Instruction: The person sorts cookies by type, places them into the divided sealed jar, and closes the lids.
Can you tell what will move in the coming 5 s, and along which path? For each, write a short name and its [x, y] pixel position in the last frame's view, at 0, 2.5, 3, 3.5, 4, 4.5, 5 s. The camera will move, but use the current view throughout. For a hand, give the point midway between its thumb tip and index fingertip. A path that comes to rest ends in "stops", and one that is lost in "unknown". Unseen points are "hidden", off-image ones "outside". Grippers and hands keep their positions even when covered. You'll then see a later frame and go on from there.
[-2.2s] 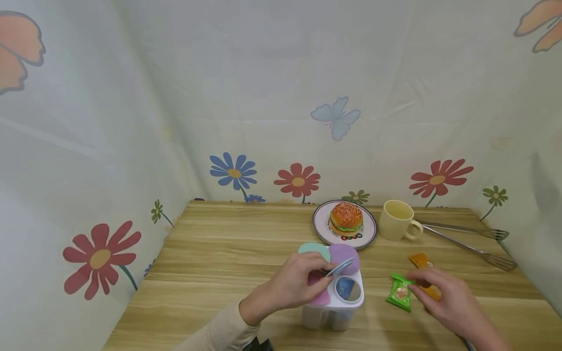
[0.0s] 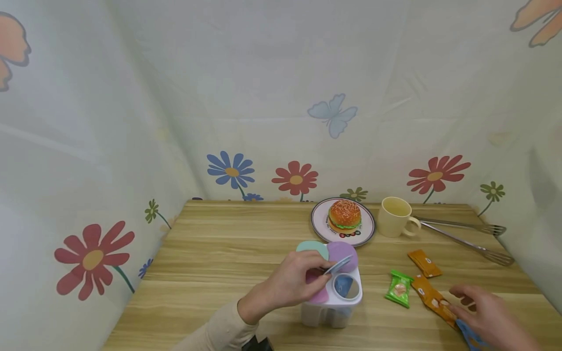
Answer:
blue cookie packet: [470, 334] [466, 322] [461, 317] [452, 311] [447, 306] [440, 301] [430, 295]
right hand: [436, 297] [452, 313] [443, 305] [434, 298] [428, 294] [424, 288] [421, 285]

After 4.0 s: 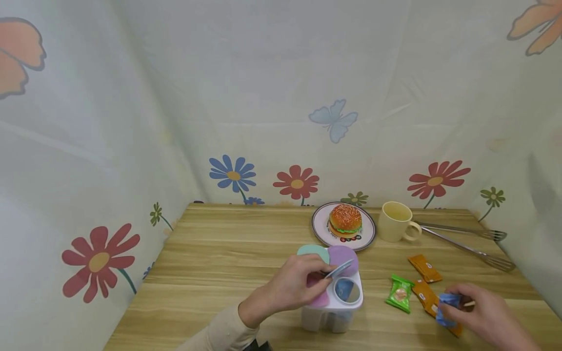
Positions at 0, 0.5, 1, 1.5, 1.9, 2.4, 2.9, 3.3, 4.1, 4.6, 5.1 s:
blue cookie packet: [448, 310] [441, 305] [431, 299] [423, 293] [417, 289] [406, 283] [398, 279] [392, 276] [377, 276] [359, 281] [351, 285]
right hand: [428, 298] [425, 293] [422, 289] [416, 283] [410, 278] [401, 274] [392, 270] [388, 268] [375, 271] [363, 275] [355, 277]

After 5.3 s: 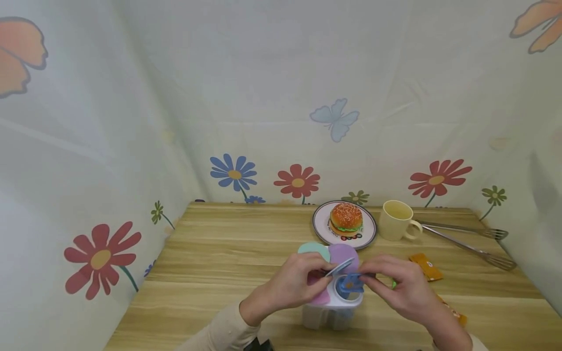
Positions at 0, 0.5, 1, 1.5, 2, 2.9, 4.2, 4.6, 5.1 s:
left hand: [329, 273] [328, 272] [328, 272] [329, 272] [329, 272] [329, 276] [334, 289] [336, 296] [344, 292]
right hand: [353, 275] [346, 273] [340, 280] [345, 282] [348, 290] [350, 288] [335, 290] stops

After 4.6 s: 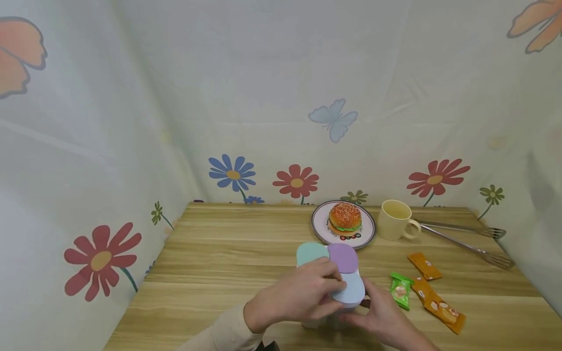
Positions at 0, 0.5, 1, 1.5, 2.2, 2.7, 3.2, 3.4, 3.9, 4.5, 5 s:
left hand: [336, 296] [343, 292] [348, 295] [347, 295] [341, 295] [323, 273] [304, 251] [301, 249] [293, 244] [300, 259] [302, 263]

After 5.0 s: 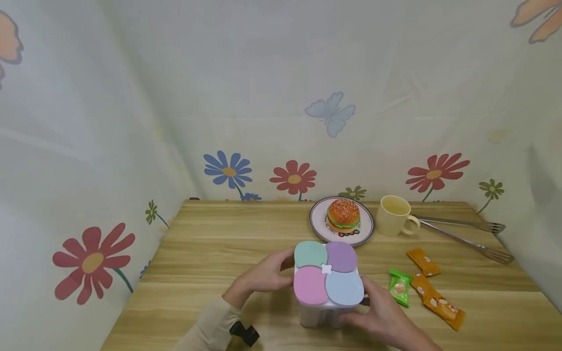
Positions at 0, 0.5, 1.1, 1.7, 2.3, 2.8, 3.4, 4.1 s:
left hand: [300, 261] [299, 263] [298, 266] [297, 270] [296, 276] [296, 280] [299, 287] [302, 293]
right hand: [334, 293] [334, 292] [339, 287] [343, 288] [344, 288] [345, 280] [348, 274] [348, 271]

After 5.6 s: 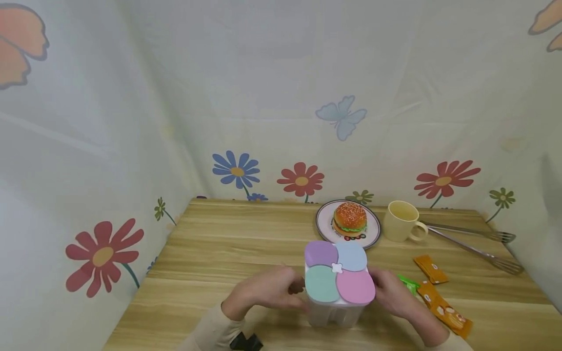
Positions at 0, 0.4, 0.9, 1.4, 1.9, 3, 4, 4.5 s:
orange cookie packet: [451, 318] [451, 318] [451, 318] [451, 318] [451, 318] [452, 323] [455, 332] [441, 327]
left hand: [302, 301] [302, 283] [312, 284] [328, 291] [340, 295] [349, 296] stops

